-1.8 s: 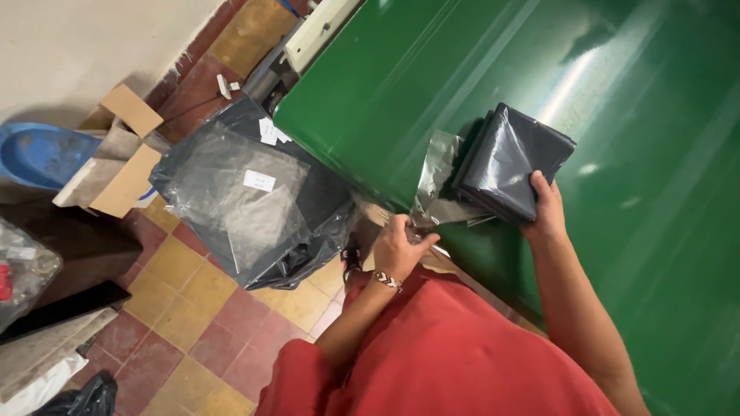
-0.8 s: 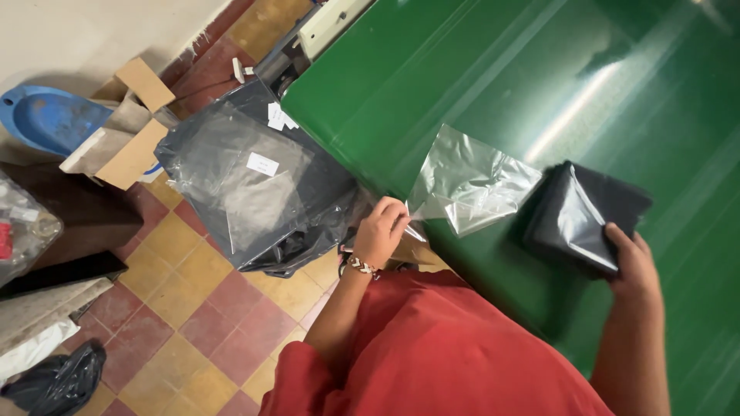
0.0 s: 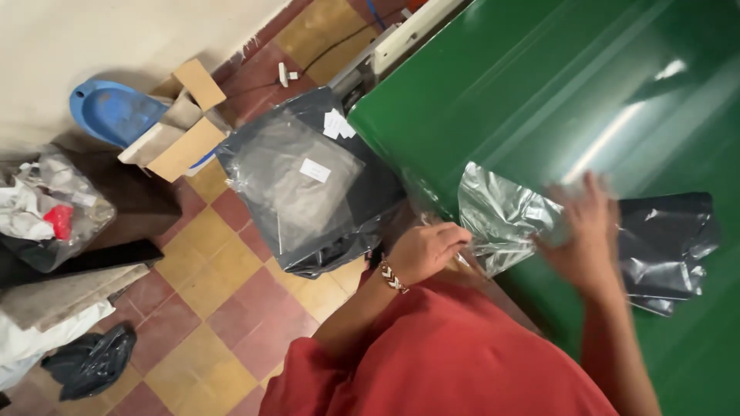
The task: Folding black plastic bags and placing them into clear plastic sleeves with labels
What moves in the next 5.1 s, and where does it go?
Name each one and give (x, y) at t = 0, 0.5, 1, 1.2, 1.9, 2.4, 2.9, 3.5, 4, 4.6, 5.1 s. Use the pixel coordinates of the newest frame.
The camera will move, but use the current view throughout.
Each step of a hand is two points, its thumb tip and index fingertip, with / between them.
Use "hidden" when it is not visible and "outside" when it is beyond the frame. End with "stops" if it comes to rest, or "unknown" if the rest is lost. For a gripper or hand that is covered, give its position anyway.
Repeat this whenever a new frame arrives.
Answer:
folded black plastic bags: (664, 248) (664, 248) (664, 248) (664, 248) (667, 242) (639, 241) (619, 248) (612, 245) (610, 257) (627, 257) (623, 256)
clear plastic sleeve: (504, 220) (414, 264) (419, 225) (474, 192) (530, 169) stops
clear plastic sleeve: (445, 248) (375, 264) (301, 219) (303, 189) (326, 191) (313, 173) stops
left hand: (463, 247)/(465, 243) (364, 230)/(372, 234) (273, 177)/(279, 183) (258, 153)/(258, 155) (319, 125)/(310, 120) (666, 216)/(674, 185) (561, 210)/(588, 221) (624, 220)/(619, 237) (623, 229)/(612, 214) (685, 240)/(681, 218) (718, 264)/(679, 219)
right hand: (540, 232)/(558, 191) (383, 231)/(382, 236) (418, 178)/(409, 180) (478, 135)/(476, 139) (672, 226)/(702, 229) (624, 274)/(650, 286) (589, 283)/(633, 257) (580, 263)/(592, 243) (623, 289)/(610, 281) (666, 276)/(700, 285) (661, 274)/(691, 267)

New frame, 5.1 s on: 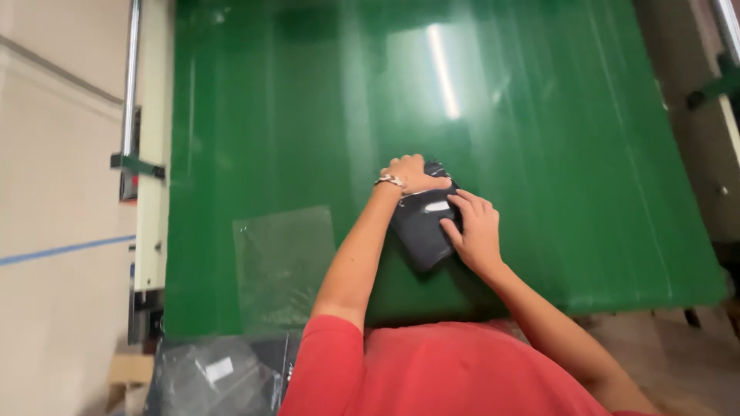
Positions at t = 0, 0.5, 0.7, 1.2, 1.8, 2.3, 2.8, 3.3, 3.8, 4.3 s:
folded black plastic bags: (428, 220) (427, 259) (430, 265) (462, 264) (440, 283) (375, 302) (334, 301) (335, 295) (335, 289) (334, 285)
clear plastic sleeve: (284, 266) (284, 266) (284, 266) (296, 271) (297, 229) (284, 227) (271, 234) (267, 247) (288, 248) (297, 257)
left hand: (454, 183)/(421, 168) (378, 248)/(365, 228) (315, 279)/(292, 258) (266, 219)/(264, 222) (261, 216)/(243, 198) (324, 260)/(318, 259) (325, 267)/(316, 257) (322, 260)/(320, 256) (297, 307)/(289, 305) (293, 315)/(296, 308)
right hand: (442, 221)/(451, 196) (435, 257)/(434, 239) (439, 255)/(439, 242) (475, 263)/(476, 247) (450, 284)/(455, 272) (383, 300)/(389, 289) (342, 302)/(352, 277) (341, 287)/(352, 261) (342, 246)/(350, 239) (347, 240)/(355, 239)

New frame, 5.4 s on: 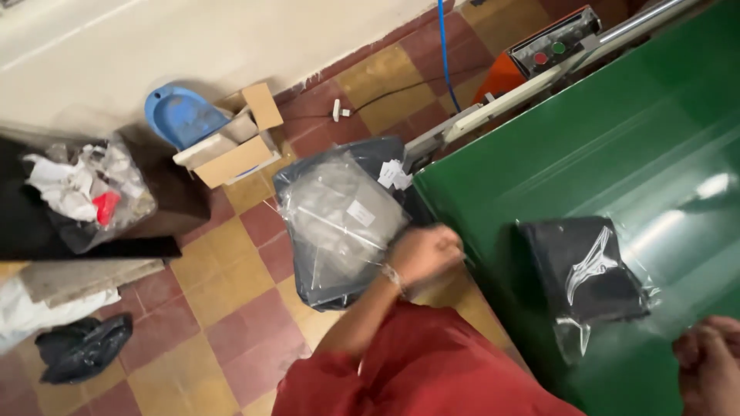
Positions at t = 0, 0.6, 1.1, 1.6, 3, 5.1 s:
folded black plastic bags: (584, 269) (584, 269) (584, 269) (584, 269) (584, 269) outside
clear plastic sleeve: (590, 283) (590, 283) (590, 283) (590, 283) (636, 316) outside
small white paper label: hidden hidden hidden (358, 163) (657, 392) hidden
left hand: (459, 250)/(457, 246) (382, 183)/(369, 177) (381, 185)/(366, 177) (366, 176)/(364, 185) (624, 341)/(617, 336) unknown
right hand: (693, 332)/(714, 324) outside (708, 412)/(702, 405) outside/(704, 413) (660, 409)/(661, 407) outside

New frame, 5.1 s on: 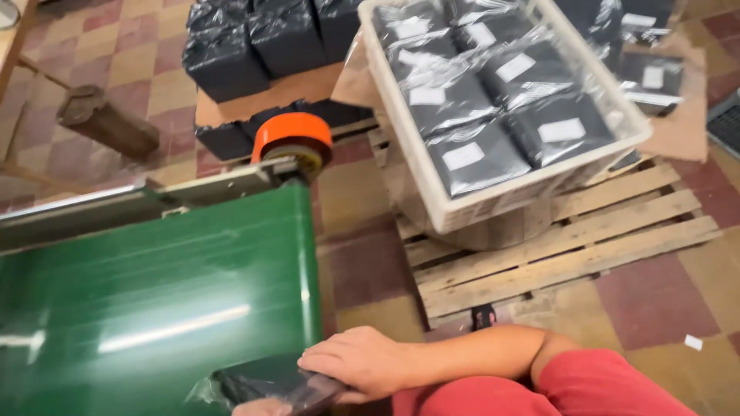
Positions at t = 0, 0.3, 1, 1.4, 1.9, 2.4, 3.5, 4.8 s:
folded black plastic bags: (277, 384) (428, 241) (432, 40) (436, 45) (430, 51) (433, 50) hidden hidden
clear plastic sleeve: (268, 385) (418, 244) (432, 39) (434, 47) (429, 51) (432, 49) hidden hidden
small white paper label: hidden (469, 265) (438, 52) hidden hidden hidden hidden hidden
right hand: (327, 397)/(304, 364) (455, 247)/(446, 226) (441, 43)/(449, 42) (454, 25)/(455, 5) (428, 47)/(421, 39) (438, 62)/(429, 48) outside (277, 294)/(264, 273)

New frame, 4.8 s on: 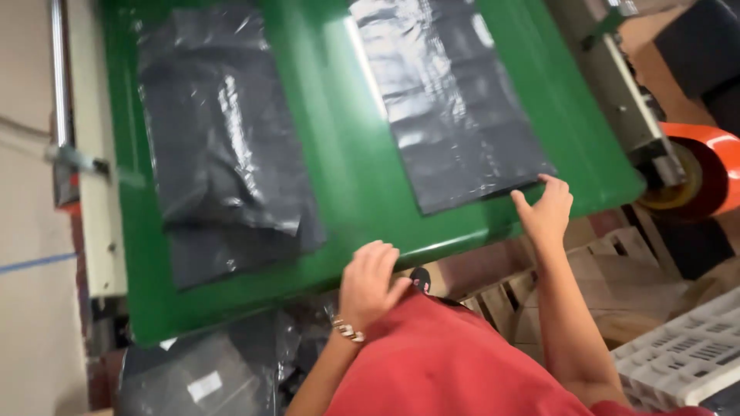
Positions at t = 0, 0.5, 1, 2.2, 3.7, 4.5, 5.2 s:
stack of black plastic bags: (449, 98) (457, 77) (473, 66) (441, 110) (457, 128) (469, 113) (491, 144)
left hand: (407, 277)/(393, 248) (473, 235)/(464, 198) (434, 205)/(439, 183) (374, 93)/(370, 100) (379, 120)/(381, 114) (437, 164)/(430, 166) (464, 138)/(449, 141)
right hand: (514, 194)/(538, 177) (521, 165)/(541, 164) (558, 121)/(555, 104) (465, 50)/(473, 32) (515, 143)/(511, 129) (452, 170)/(449, 131) (511, 162)/(506, 161)

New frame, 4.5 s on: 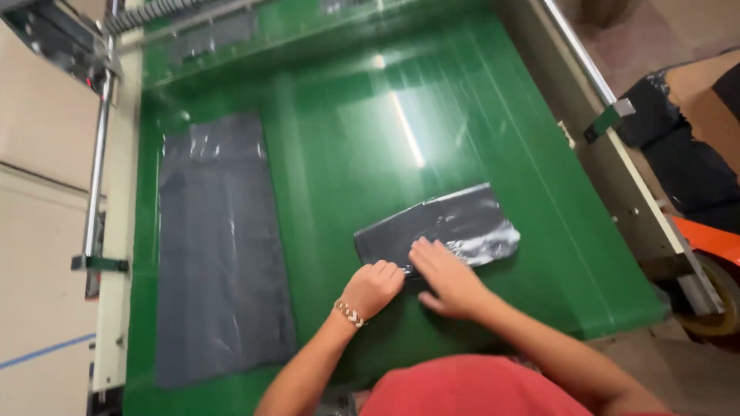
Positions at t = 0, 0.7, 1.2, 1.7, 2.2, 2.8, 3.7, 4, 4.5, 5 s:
stack of black plastic bags: (437, 233) (466, 263) (454, 266) stops
stack of black plastic bags: (222, 252) (222, 252) (222, 252) (227, 249) (226, 245) (278, 289) (316, 267) (312, 267) (291, 288) (300, 292)
left hand: (403, 286)/(397, 288) (434, 257)/(422, 257) (277, 338)/(246, 319) (281, 370)/(249, 344) (266, 355)/(254, 337) (179, 378)/(173, 371) (217, 243)/(207, 242) (262, 264)/(258, 259) (178, 285)/(210, 277) (225, 300)/(201, 286)
right hand: (421, 292)/(414, 254) (490, 282)/(487, 278) (342, 326)/(340, 305) (274, 311)/(267, 291) (251, 334)/(244, 334) (331, 325)/(328, 321) (304, 205)/(306, 174) (311, 210)/(314, 192) (302, 291)/(295, 284) (296, 337)/(298, 319)

